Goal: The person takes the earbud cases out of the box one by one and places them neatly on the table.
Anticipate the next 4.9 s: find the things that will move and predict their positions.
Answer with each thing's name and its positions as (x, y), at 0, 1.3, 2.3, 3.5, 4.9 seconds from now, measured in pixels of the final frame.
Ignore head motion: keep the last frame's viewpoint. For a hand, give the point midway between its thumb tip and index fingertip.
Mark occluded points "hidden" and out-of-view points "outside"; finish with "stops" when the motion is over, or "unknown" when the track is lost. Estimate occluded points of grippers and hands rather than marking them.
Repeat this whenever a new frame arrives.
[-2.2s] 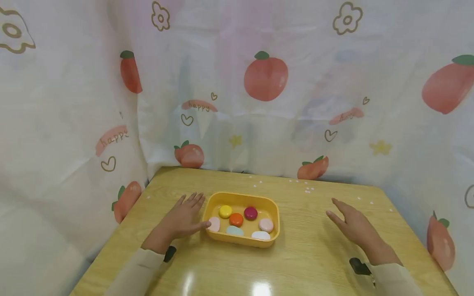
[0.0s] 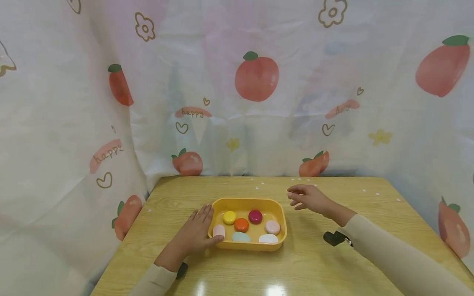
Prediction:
right hand: (296, 192) (271, 198) (265, 208) (257, 216) (255, 209)

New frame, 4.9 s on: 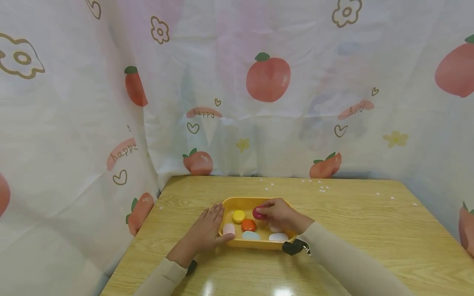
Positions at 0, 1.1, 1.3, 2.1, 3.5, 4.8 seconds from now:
magenta round earbud case: (259, 213) (273, 209) (278, 207) (296, 205) (315, 210) (314, 214)
right hand: (265, 209) (279, 205) (284, 203) (302, 201) (321, 207) (321, 210)

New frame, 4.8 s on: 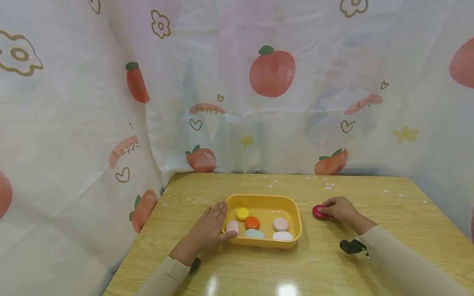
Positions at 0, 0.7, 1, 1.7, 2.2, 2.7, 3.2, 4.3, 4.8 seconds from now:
right hand: (327, 209) (329, 210) (329, 210) (333, 204) (322, 199) (311, 200) (300, 198) (281, 206) (279, 213)

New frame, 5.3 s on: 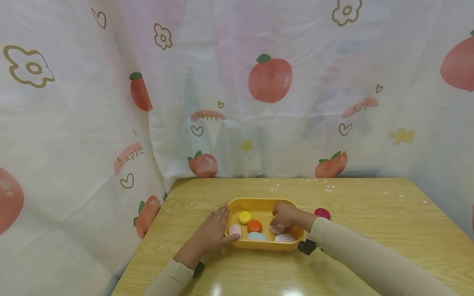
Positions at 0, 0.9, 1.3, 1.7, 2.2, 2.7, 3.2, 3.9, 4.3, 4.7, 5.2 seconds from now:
pale pink round earbud case: (277, 228) (271, 226) (270, 226) (270, 227) (269, 227) (266, 228) (271, 224) (277, 221) (280, 218) (286, 214) (295, 212)
right hand: (281, 220) (277, 223) (277, 223) (276, 224) (275, 226) (272, 225) (276, 223) (281, 219) (284, 217) (290, 212) (298, 210)

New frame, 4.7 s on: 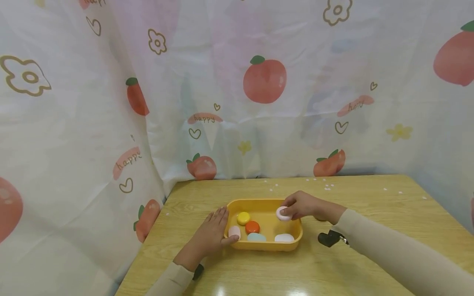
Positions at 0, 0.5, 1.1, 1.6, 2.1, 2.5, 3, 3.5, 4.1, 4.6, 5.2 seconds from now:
pale pink round earbud case: (284, 214) (293, 211) (306, 210) (315, 209) (323, 208) (329, 209) (336, 209) (339, 212) stops
right hand: (288, 212) (296, 209) (309, 207) (319, 207) (327, 205) (335, 205) (341, 206) (345, 209) stops

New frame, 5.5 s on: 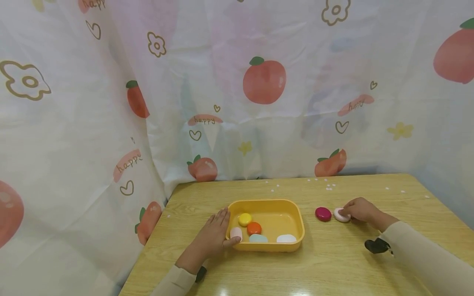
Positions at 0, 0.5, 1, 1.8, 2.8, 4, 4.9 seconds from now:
right hand: (349, 212) (352, 213) (353, 208) (335, 203) (305, 205) (281, 218) (278, 232)

